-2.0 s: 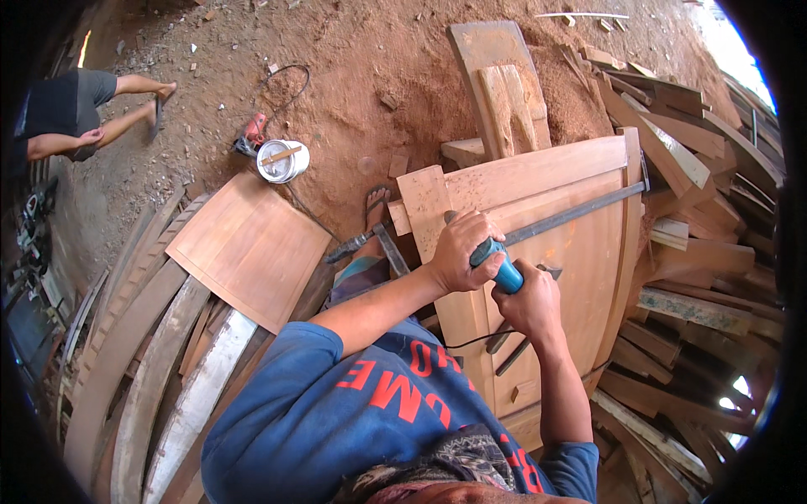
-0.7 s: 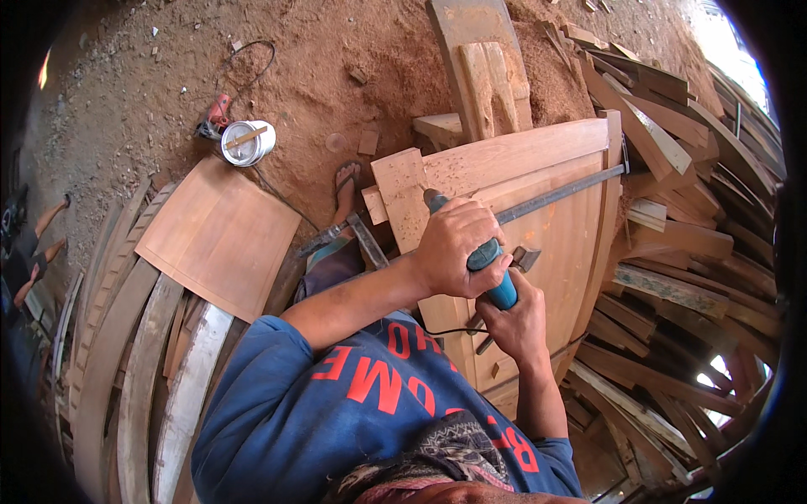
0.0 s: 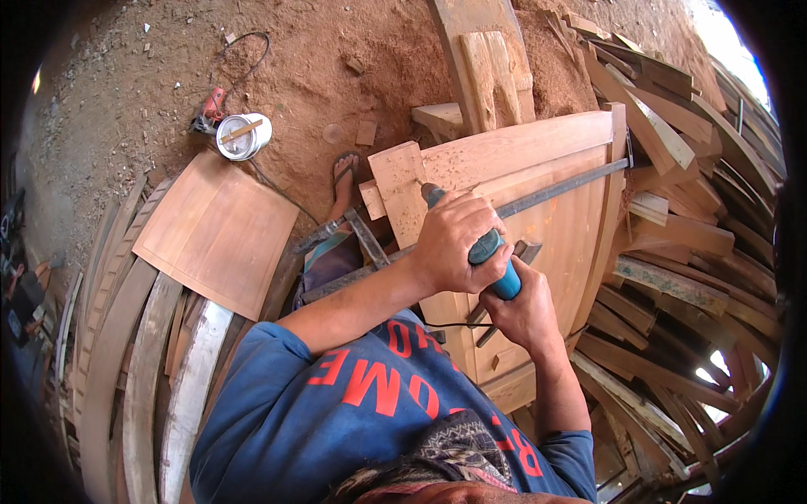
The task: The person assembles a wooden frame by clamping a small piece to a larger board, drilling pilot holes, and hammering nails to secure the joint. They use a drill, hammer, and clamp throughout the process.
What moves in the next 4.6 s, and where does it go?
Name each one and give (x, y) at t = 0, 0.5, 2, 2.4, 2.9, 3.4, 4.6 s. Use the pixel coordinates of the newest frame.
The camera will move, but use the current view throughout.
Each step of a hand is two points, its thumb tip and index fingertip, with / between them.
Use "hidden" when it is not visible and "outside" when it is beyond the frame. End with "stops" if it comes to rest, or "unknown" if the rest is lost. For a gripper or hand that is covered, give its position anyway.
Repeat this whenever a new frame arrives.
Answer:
teal corded electric drill: (484, 248) (483, 249) (473, 242) (469, 235) (466, 218) (626, 331) (662, 160)
left hand: (502, 248)/(496, 232) (505, 251)/(492, 233) (492, 242)/(481, 220) (485, 235)/(478, 215) (479, 206)/(473, 202) (671, 317)/(647, 290) (683, 144)/(666, 142)
right hand: (486, 288)/(499, 281) (486, 289)/(499, 276) (482, 277)/(493, 265) (484, 271)/(491, 258) (475, 260)/(487, 248) (599, 367)/(612, 337) (660, 176)/(655, 178)

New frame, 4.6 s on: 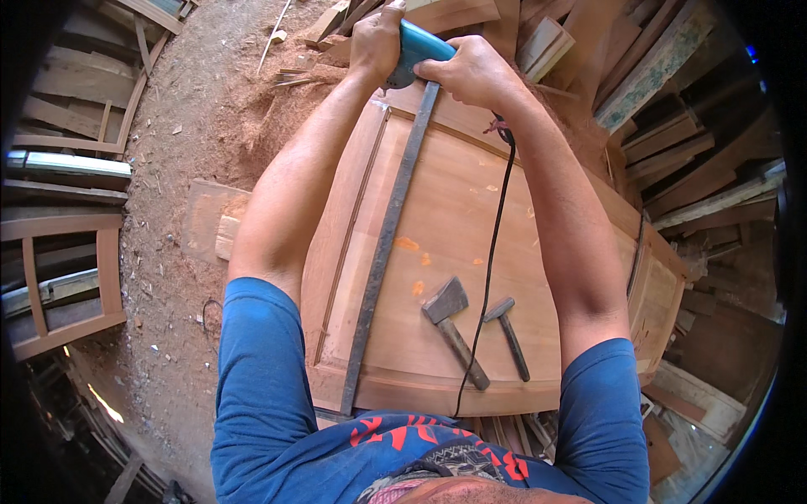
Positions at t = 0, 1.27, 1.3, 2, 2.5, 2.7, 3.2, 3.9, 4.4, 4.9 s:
teal corded electric drill: (411, 50) (410, 50) (407, 48) (400, 47) (402, 52) (402, 52) (402, 55) (402, 60) (401, 67) (411, 51)
left hand: (392, 1)/(399, 25) (391, 6)/(391, 32) (390, 5)/(389, 30) (380, 7)/(385, 17) (392, 9)/(390, 29) (392, 12)/(391, 32) (391, 13)/(392, 38) (393, 17)/(392, 36) (391, 26)/(390, 44) (399, 1)/(399, 33)
right hand: (422, 74)/(440, 72) (425, 75)/(448, 85) (425, 74)/(448, 83) (422, 69)/(441, 75) (421, 76)/(437, 78) (421, 78)/(436, 79) (420, 79)/(435, 80) (415, 81)/(435, 81) (412, 85)/(431, 87) (427, 76)/(447, 80)

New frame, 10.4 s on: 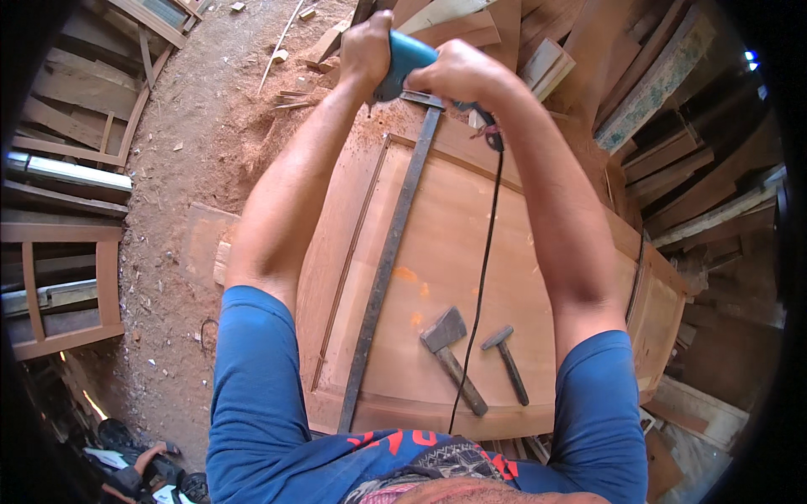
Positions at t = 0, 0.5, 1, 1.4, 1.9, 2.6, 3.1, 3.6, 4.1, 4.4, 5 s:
teal corded electric drill: (400, 60) (522, 294) (565, 333) (571, 349) stops
left hand: (386, 13)/(385, 38) (534, 283)/(538, 255) (438, 430)/(441, 421) (451, 407)/(450, 390) (490, 435)/(491, 423) (508, 430)/(504, 418) (515, 428)/(511, 416) (509, 433)/(505, 422) (513, 429)/(508, 419) (513, 430)/(507, 421) (520, 429)/(515, 420)
right hand: (410, 85)/(440, 93) (519, 374)/(526, 356) (551, 372)/(560, 365) (557, 386)/(569, 378) (564, 415)/(568, 414) (626, 366)/(627, 368) (639, 359)/(639, 360) (623, 368)/(621, 367) (627, 367)/(629, 367) (640, 357)/(644, 354) (640, 347)/(637, 346)

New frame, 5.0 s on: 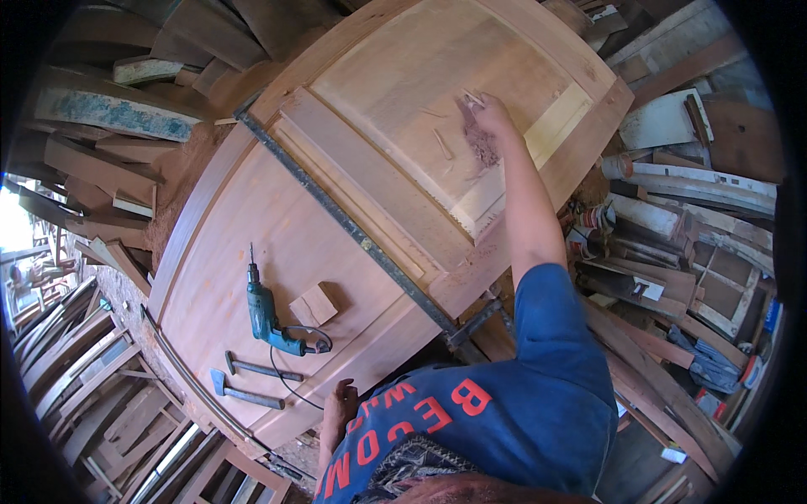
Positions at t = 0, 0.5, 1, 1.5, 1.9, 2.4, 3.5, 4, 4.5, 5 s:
bunch of wooden pegs: (473, 101) (367, 263) (337, 332) (311, 365) (293, 398) (267, 435) (265, 416) (267, 419) (287, 416) (291, 414)
single wooden peg: hidden hidden hidden hidden hidden (206, 503) (192, 479) (205, 459) (236, 404) (233, 357)
left hand: (354, 389)/(350, 381) (351, 307)/(356, 294) (316, 329)/(329, 307) (291, 377)/(298, 334) (276, 407)/(278, 372) (260, 438)/(256, 414) (259, 412)/(261, 397) (264, 416)/(267, 405) (278, 412)/(285, 404) (293, 412)/(293, 402)
right hand: (469, 105)/(471, 105) (369, 275)/(369, 271) (356, 331)/(345, 322) (332, 361)/(324, 350) (305, 395)/(300, 384) (273, 429)/(270, 420) (266, 413)/(270, 412) (277, 391)/(282, 387) (320, 326)/(322, 324) (342, 279)/(347, 274)

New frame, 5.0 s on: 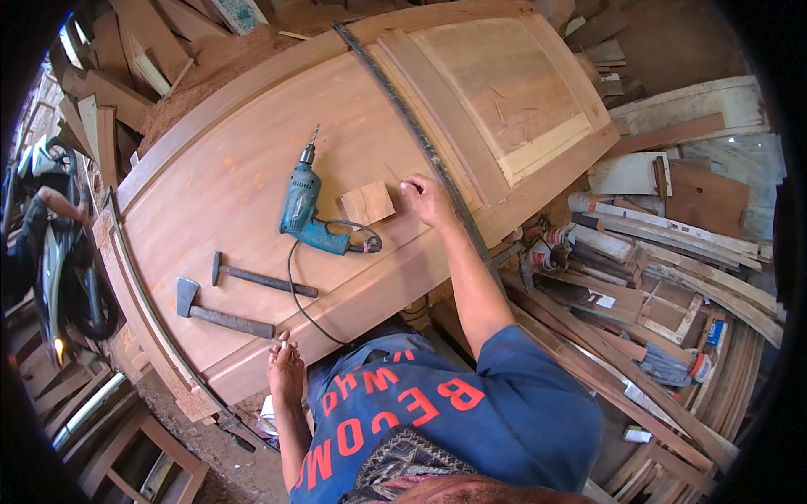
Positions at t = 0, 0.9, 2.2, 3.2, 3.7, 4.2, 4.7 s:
small dark-handled hammer: (258, 278) (258, 278) (258, 278) (147, 318) (178, 409) (190, 394) (211, 383)
bunch of wooden pegs: (282, 346) (284, 357) (204, 393) (193, 400) (198, 402) (198, 404) (244, 437)
left hand: (286, 345)/(285, 333) (288, 354)/(291, 347) (200, 387)/(203, 382) (191, 395)/(190, 397) (194, 394)/(190, 395) (196, 401)/(192, 400) (234, 439)/(235, 437)
right hand: (405, 184)/(406, 184) (467, 127)/(458, 124) (249, 273)/(245, 248) (150, 305)/(152, 302) (191, 404)/(174, 401) (200, 392)/(186, 384) (226, 386)/(226, 377)

